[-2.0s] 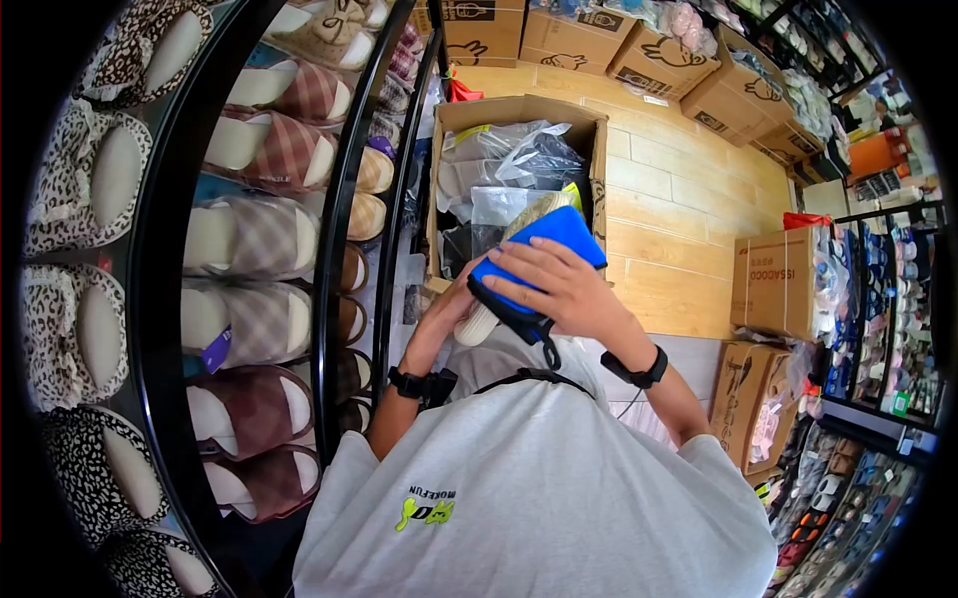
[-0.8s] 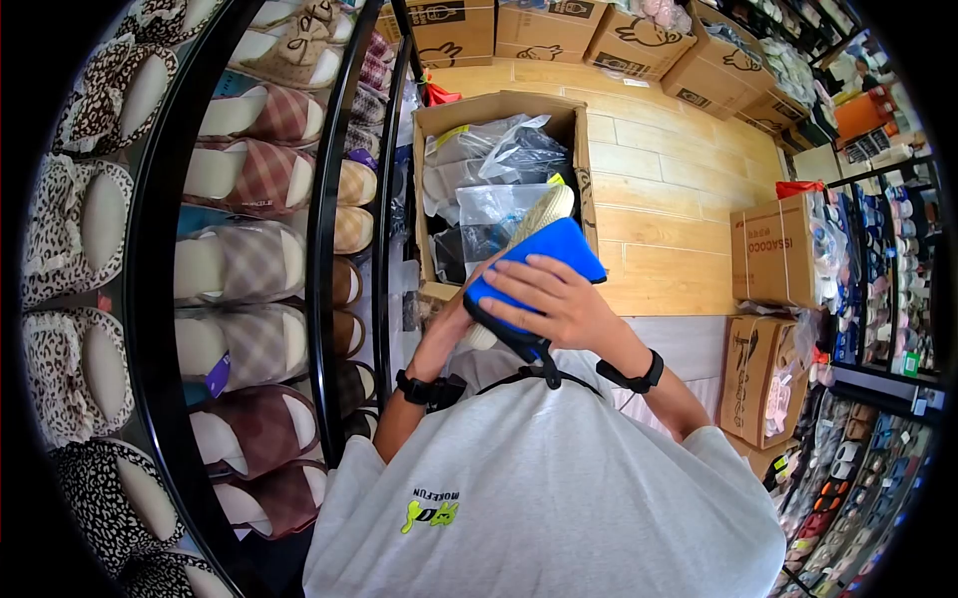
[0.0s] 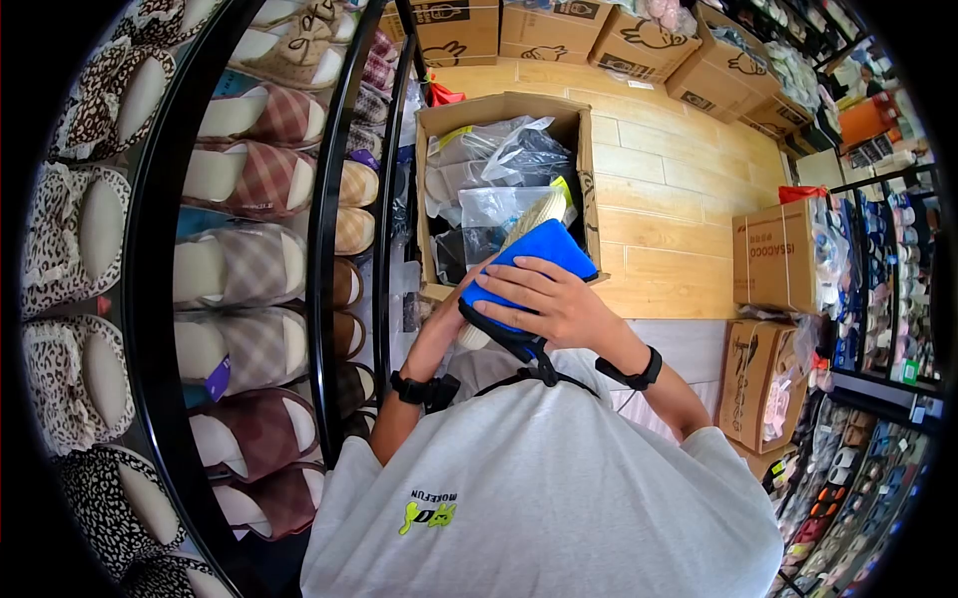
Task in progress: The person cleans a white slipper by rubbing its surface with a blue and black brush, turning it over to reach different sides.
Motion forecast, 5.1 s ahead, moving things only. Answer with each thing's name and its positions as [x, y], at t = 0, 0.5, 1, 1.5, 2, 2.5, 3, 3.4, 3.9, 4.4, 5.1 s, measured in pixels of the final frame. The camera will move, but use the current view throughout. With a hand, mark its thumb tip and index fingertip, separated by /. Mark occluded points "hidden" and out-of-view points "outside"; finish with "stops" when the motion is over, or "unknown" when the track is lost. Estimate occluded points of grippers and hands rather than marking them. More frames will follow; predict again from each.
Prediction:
white slipper: [510, 268] [511, 266] [511, 279] [506, 279] [509, 281] [509, 271] [499, 269] [494, 271] [491, 273] [498, 267] [505, 272]
blue and black cleaning pad (brush): [528, 281] [529, 287] [548, 272] [544, 261] [559, 244] [545, 257] [517, 274] [515, 265] [511, 268] [519, 269] [540, 257]
left hand: [474, 284]/[493, 265] [478, 286]/[498, 255] [480, 286]/[499, 262] [475, 299]/[488, 266] [481, 298]/[498, 261] [478, 294]/[488, 254] [458, 295]/[474, 267] [457, 290]/[473, 269] [456, 300]/[470, 276] [464, 293]/[479, 269] [471, 301]/[483, 268]
right hand: [524, 318]/[478, 289] [524, 321]/[482, 299] [534, 299]/[505, 259] [517, 289]/[500, 242] [530, 264]/[524, 212] [526, 284]/[502, 244] [504, 312]/[464, 279] [502, 300]/[462, 264] [499, 301]/[457, 265] [508, 302]/[470, 261] [523, 292]/[499, 247]

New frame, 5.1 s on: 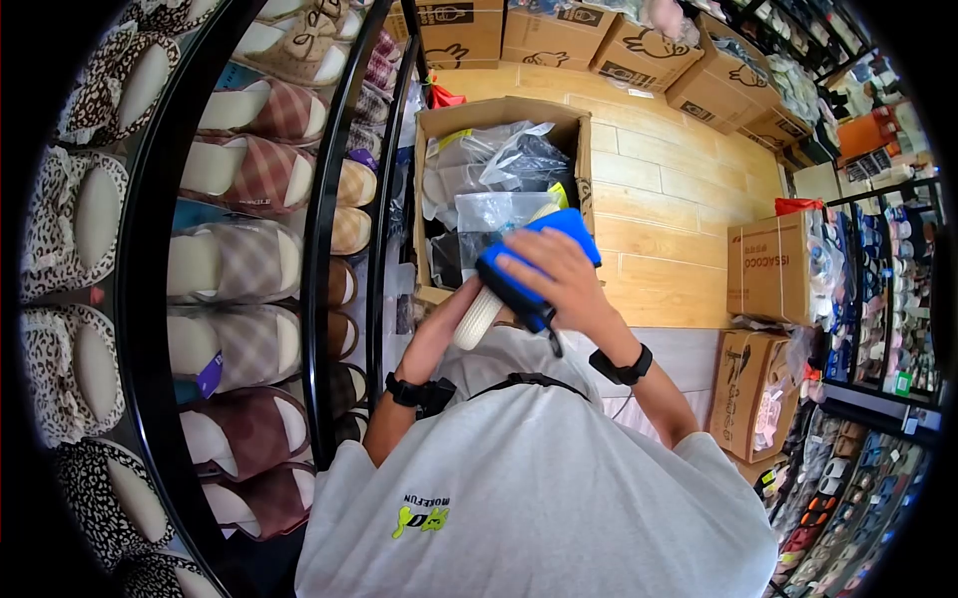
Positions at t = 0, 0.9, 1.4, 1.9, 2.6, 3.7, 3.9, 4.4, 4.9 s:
white slipper: [501, 277] [500, 293] [494, 279] [482, 252] [500, 282] [519, 269] [510, 273] [522, 274] [521, 289]
blue and black cleaning pad (brush): [537, 263] [544, 268] [549, 250] [535, 215] [557, 250] [565, 274] [578, 254] [581, 256] [584, 281]
left hand: [466, 305]/[479, 273] [481, 325]/[485, 299] [469, 295]/[480, 280] [451, 253]/[477, 263] [463, 265]/[487, 298] [484, 284]/[503, 269] [488, 285]/[511, 276] [492, 268]/[515, 287] [483, 283]/[506, 295]
right hand: [519, 298]/[497, 252] [540, 303]/[506, 267] [537, 299]/[509, 245] [524, 256]/[490, 208] [537, 285]/[518, 243] [550, 307]/[522, 277] [554, 286]/[538, 242] [550, 286]/[546, 235] [563, 304]/[551, 267]

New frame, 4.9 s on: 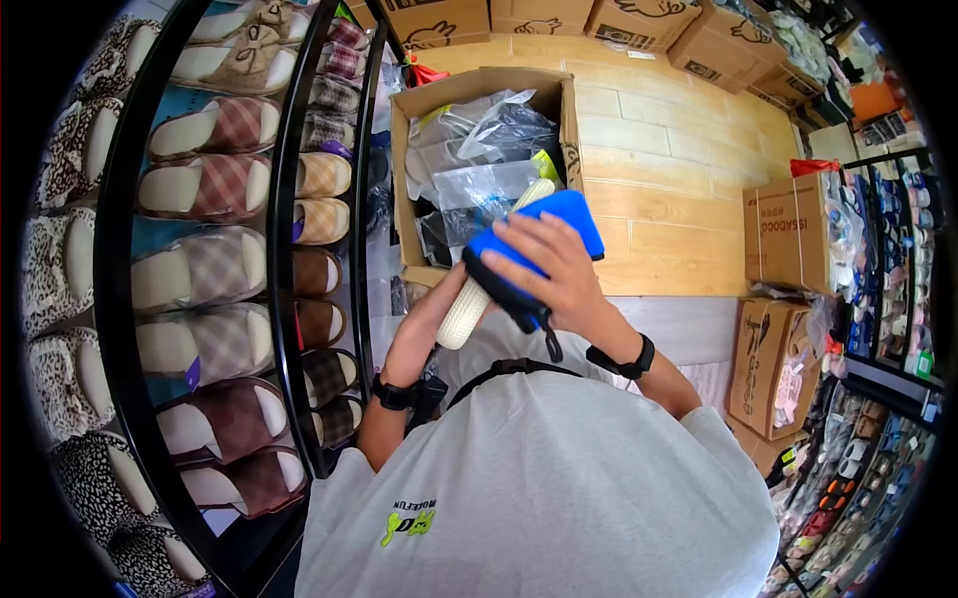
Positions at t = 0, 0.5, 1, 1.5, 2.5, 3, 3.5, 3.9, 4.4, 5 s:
white slipper: [489, 265] [490, 274] [482, 285] [482, 286] [485, 285] [489, 268] [486, 263] [484, 266] [491, 266] [502, 272]
blue and black cleaning pad (brush): [533, 254] [536, 259] [534, 260] [535, 260] [543, 248] [524, 274] [522, 273] [520, 275] [545, 245] [557, 248]
left hand: [448, 262]/[474, 273] [460, 276]/[481, 276] [458, 254]/[489, 282] [459, 261]/[487, 298] [461, 251]/[494, 262] [446, 293]/[467, 265] [436, 271]/[476, 276] [448, 282]/[472, 258] [452, 249]/[482, 270] [473, 243]/[508, 263]
right hand: [515, 281]/[487, 242] [522, 281]/[493, 241] [522, 279]/[493, 244] [508, 297]/[490, 250] [515, 279]/[500, 237] [512, 308]/[472, 282] [507, 309]/[469, 280] [509, 299]/[472, 273] [524, 266]/[508, 225] [522, 279]/[526, 226]

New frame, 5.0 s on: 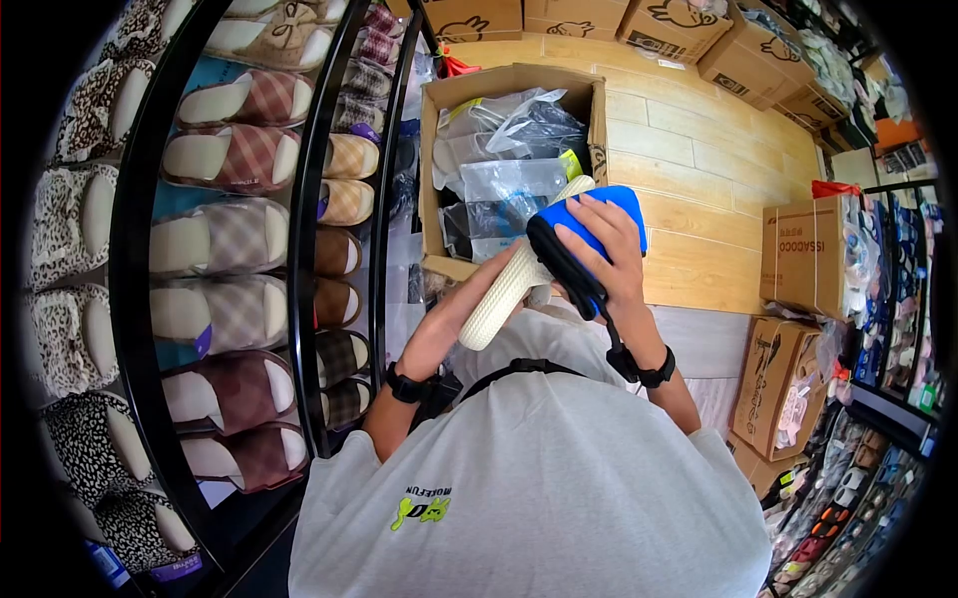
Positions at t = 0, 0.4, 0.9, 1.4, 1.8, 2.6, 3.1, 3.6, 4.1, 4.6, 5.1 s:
white slipper: [525, 265] [516, 263] [510, 262] [502, 258] [502, 259] [497, 257] [499, 258] [505, 263] [510, 259] [505, 260] [500, 261]
blue and black cleaning pad (brush): [585, 242] [568, 258] [559, 265] [562, 253] [562, 258] [545, 269] [542, 274] [563, 256] [570, 250] [568, 253] [550, 263]
left hand: [499, 234]/[532, 257] [485, 288]/[503, 263] [488, 291]/[502, 259] [478, 246]/[508, 251] [473, 237]/[506, 263] [465, 278]/[486, 255] [463, 256]/[487, 239] [476, 254]/[497, 265] [481, 265]/[502, 248] [480, 251]/[500, 266] [478, 276]/[498, 246]
right hand: [548, 271]/[556, 218] [545, 279]/[528, 244] [536, 292]/[515, 264] [540, 282]/[523, 243] [546, 279]/[524, 247] [535, 291]/[506, 257] [532, 298]/[500, 270] [550, 278]/[525, 242] [557, 268]/[540, 228] [542, 271]/[531, 228] [533, 281]/[511, 246]

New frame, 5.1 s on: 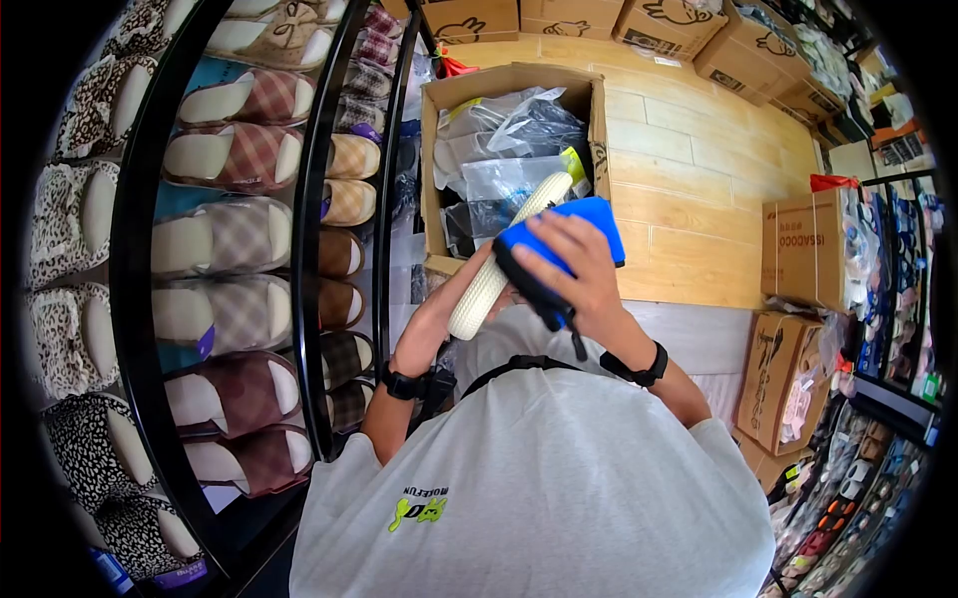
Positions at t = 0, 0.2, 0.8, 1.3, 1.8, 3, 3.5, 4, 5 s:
blue and black cleaning pad (brush): [558, 256] [567, 242] [565, 242] [554, 256] [546, 266] [554, 238] [535, 273] [537, 277] [547, 270]
left hand: [484, 272]/[504, 241] [491, 236]/[523, 249] [485, 230]/[514, 266] [502, 252]/[534, 253] [476, 286]/[495, 247] [471, 255]/[493, 266] [477, 288]/[497, 252] [482, 267]/[503, 239] [492, 254]/[519, 243]
right hand: [540, 274]/[519, 239] [548, 263]/[526, 228] [527, 269]/[527, 221] [522, 286]/[510, 246] [529, 289]/[497, 265] [533, 263]/[511, 221] [522, 300]/[484, 279] [527, 308]/[488, 283] [538, 300]/[499, 270]

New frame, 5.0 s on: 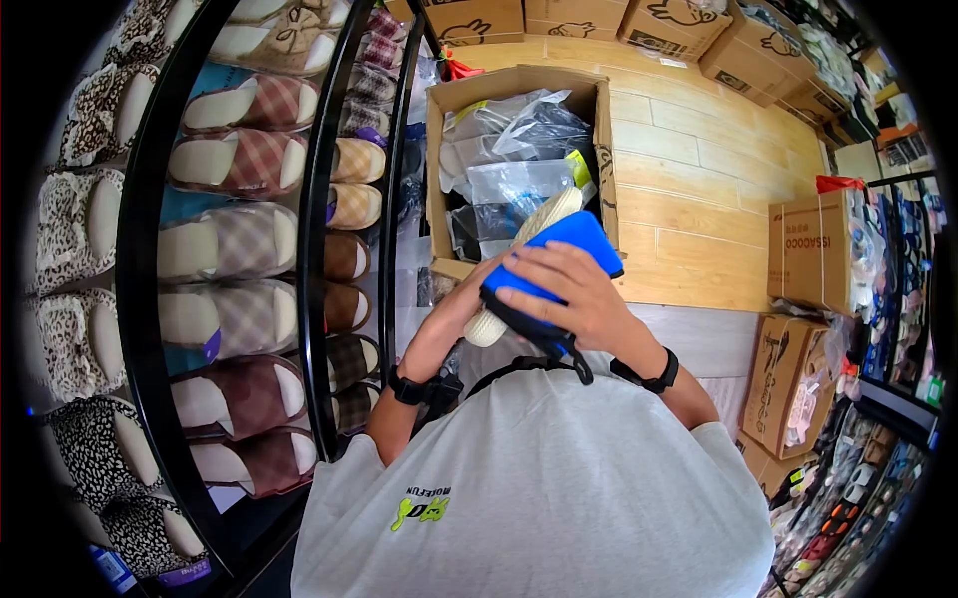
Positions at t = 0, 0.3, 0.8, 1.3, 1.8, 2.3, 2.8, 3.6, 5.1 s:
white slipper: [522, 266] [525, 274] [522, 272] [524, 271] [527, 270] [524, 254] [524, 246] [521, 248] [527, 255]
blue and black cleaning pad (brush): [551, 277] [578, 246] [574, 233] [576, 220] [574, 237] [561, 255] [552, 265] [559, 253] [569, 246]
left hand: [496, 261]/[523, 249] [510, 247]/[533, 252] [502, 265]/[520, 248] [516, 241]/[539, 247] [517, 245]/[539, 253] [507, 241]/[526, 233] [501, 244]/[519, 231] [506, 233]/[526, 225] [518, 240]/[535, 232]
right hand: [542, 306]/[503, 277] [547, 278]/[530, 230] [550, 267]/[525, 221] [547, 249]/[534, 197] [551, 267]/[528, 221] [545, 284]/[513, 249] [545, 298]/[505, 269] [544, 282]/[512, 241] [555, 275]/[519, 238]

